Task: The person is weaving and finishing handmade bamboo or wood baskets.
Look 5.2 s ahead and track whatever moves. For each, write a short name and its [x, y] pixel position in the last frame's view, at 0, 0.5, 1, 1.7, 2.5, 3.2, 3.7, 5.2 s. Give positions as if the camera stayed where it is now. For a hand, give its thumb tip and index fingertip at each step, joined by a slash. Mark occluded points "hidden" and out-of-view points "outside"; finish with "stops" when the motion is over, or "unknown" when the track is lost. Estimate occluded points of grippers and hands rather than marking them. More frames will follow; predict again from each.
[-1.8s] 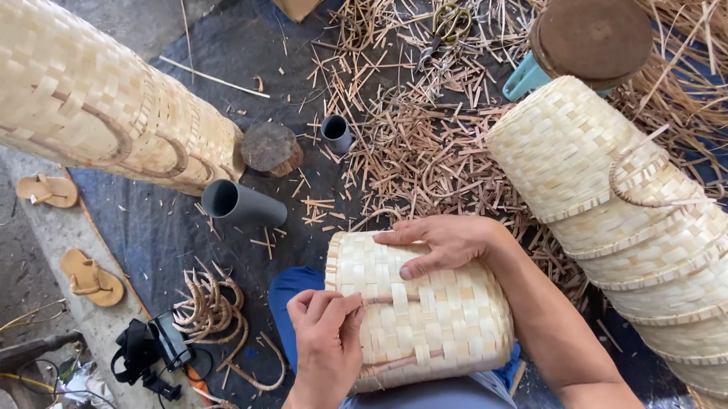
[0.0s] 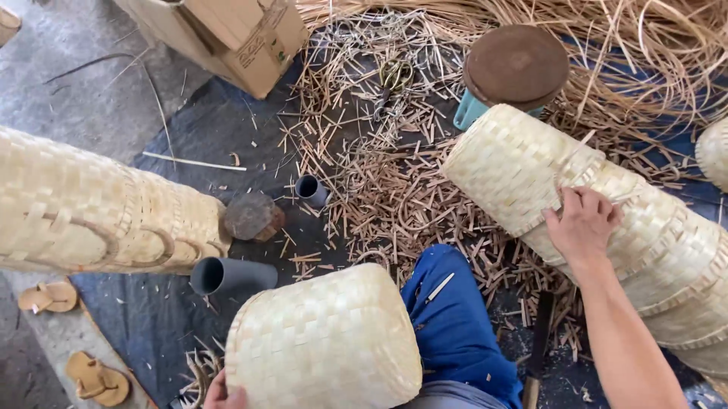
woven bamboo basket: hidden hidden [371, 327] [341, 323] [379, 354] [382, 351] [384, 352] [361, 341]
curved rattan handle: [564, 182] [440, 217] [395, 255] [364, 273] [323, 312] [317, 305] [321, 302] [310, 293]
right hand: [544, 215]/[565, 194] [447, 233]/[438, 212] [433, 337]/[409, 263] [431, 379]/[401, 292] [345, 271]/[331, 271] [330, 281]/[318, 279] [334, 278]/[323, 275] [336, 262]/[321, 262]

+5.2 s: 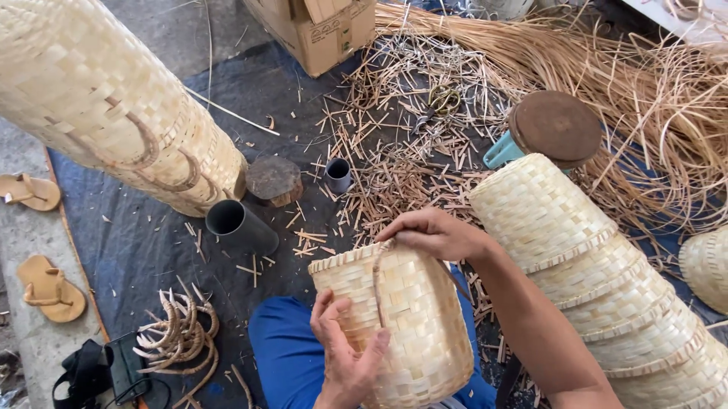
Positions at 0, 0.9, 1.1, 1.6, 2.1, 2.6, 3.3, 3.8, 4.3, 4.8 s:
woven bamboo basket: [398, 322] [388, 307] [388, 306] [392, 311] [394, 308] [394, 309] [394, 310] [399, 305] [403, 315] [401, 314]
curved rattan handle: [379, 259] [358, 234] [361, 232] [369, 239] [373, 237] [371, 238] [375, 240] [412, 213] [421, 229] [398, 248]
left hand: [384, 331]/[345, 303] [362, 306]/[332, 278] [366, 305]/[335, 276] [376, 306]/[344, 279] [367, 308]/[353, 280] [365, 313]/[363, 289] [377, 312]/[367, 292] [387, 323]/[380, 305] [401, 327]/[381, 310] [404, 329]/[382, 313]
right hand: [396, 241]/[380, 237] [380, 219]/[369, 217] [385, 216]/[375, 211] [380, 225]/[377, 219] [386, 222]/[380, 221] [384, 225]/[378, 223] [385, 228]/[381, 225] [438, 198]/[429, 202] [445, 220]/[430, 215] [423, 245]/[405, 236]

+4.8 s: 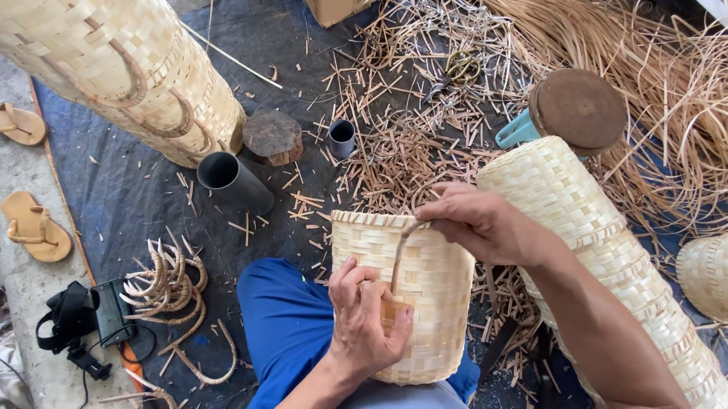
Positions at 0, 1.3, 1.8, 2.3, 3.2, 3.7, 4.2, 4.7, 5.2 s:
woven bamboo basket: [406, 295] [407, 297] [412, 305] [403, 305] [400, 305] [394, 305] [388, 306] [391, 305] [401, 313]
curved rattan handle: [411, 228] [403, 243] [400, 225] [388, 235] [379, 233] [374, 231] [369, 232] [374, 231] [390, 233]
left hand: [407, 311]/[386, 294] [412, 331]/[383, 314] [369, 233]/[378, 217] [367, 230]/[370, 220] [361, 229]/[360, 220] [357, 228]/[357, 222] [354, 228]/[359, 225] [356, 227]/[361, 224] [368, 235]/[372, 225]
right hand: [438, 228]/[419, 217] [412, 247]/[400, 239] [452, 271]/[425, 233] [406, 306]/[392, 237] [402, 302]/[389, 236] [400, 301]/[388, 237] [401, 299]/[389, 237] [401, 298]/[389, 236] [406, 271]/[399, 236]

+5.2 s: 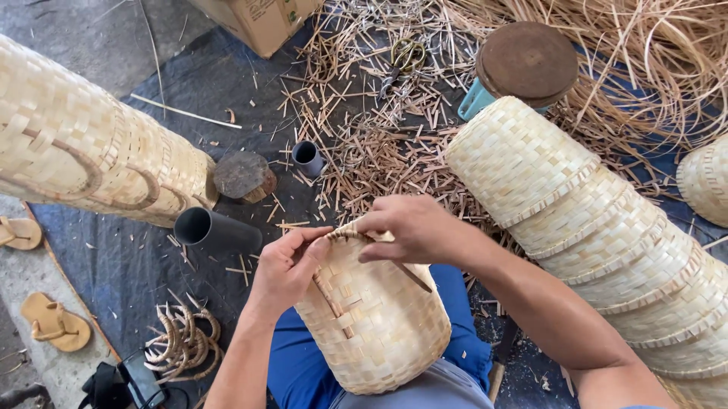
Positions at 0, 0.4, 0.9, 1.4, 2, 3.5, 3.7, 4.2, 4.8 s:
curved rattan handle: [345, 235] [323, 237] [284, 269] [287, 290] [325, 246] [297, 279] [303, 267] [316, 255] [315, 242]
left hand: [323, 243]/[328, 232] [300, 250]/[325, 227] [277, 243]/[317, 237] [286, 262]/[322, 238] [314, 227]/[333, 234] [298, 247]/[336, 235] [302, 236]/[333, 235] [315, 224]/[335, 238] [301, 215]/[327, 234]
right hand: [368, 267]/[354, 235] [344, 250]/[354, 241] [301, 266]/[320, 257] [309, 277]/[318, 264] [337, 256]/[345, 248] [315, 271]/[332, 267] [318, 265]/[330, 261] [325, 253]/[350, 241] [321, 248]/[346, 239]

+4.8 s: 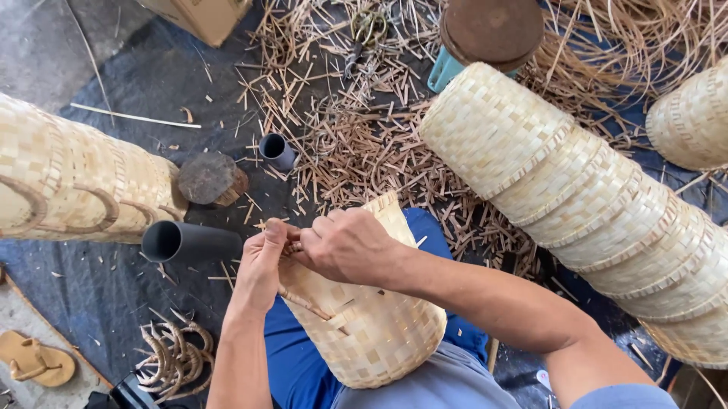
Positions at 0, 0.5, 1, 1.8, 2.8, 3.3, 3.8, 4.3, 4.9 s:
curved rattan handle: [290, 250] [297, 250] [299, 247] [298, 242] [289, 249] [278, 245] [263, 249] stops
left hand: [272, 224]/[303, 239] [279, 239]/[312, 238] [275, 233]/[308, 236] [276, 230]/[300, 240] [271, 239]/[300, 242] [315, 282]/[284, 269] [383, 317]/[354, 297] [384, 318]/[352, 294] [384, 311]/[344, 291]
right hand: [296, 256]/[322, 243] [304, 264]/[314, 247] [301, 259]/[322, 251] [302, 255]/[319, 236] [289, 261]/[292, 249] [290, 247]/[315, 244] [280, 250]/[301, 244] [278, 254]/[299, 247] [274, 258]/[296, 250]

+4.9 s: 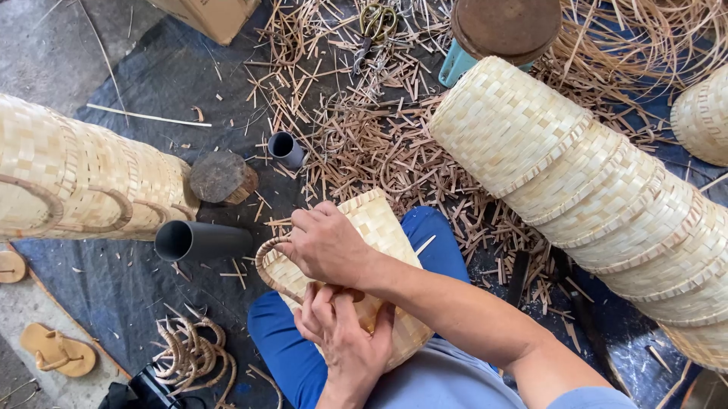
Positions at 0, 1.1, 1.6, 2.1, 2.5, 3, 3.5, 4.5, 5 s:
woven bamboo basket: [362, 290] [349, 293] [347, 294] [368, 305] [359, 292] [359, 311] [365, 306] [364, 306] [365, 298]
curved rattan handle: [265, 249] [266, 248] [276, 246] [305, 240] [301, 234] [307, 229] [317, 233] [310, 245] [329, 242]
left hand: [391, 307]/[351, 287] [392, 309]/[351, 291] [383, 316]/[339, 297] [287, 248]/[308, 250] [285, 244]/[298, 243] [295, 247]/[299, 232] [329, 274]/[309, 224] [335, 282]/[308, 222] [361, 328]/[343, 311]
right hand: [280, 254]/[302, 246] [286, 253]/[298, 247] [306, 251]/[314, 239] [309, 247]/[322, 229] [313, 248]/[327, 238] [315, 220]/[303, 206] [324, 216]/[318, 214] [312, 241]/[312, 242] [328, 226]/[324, 223]

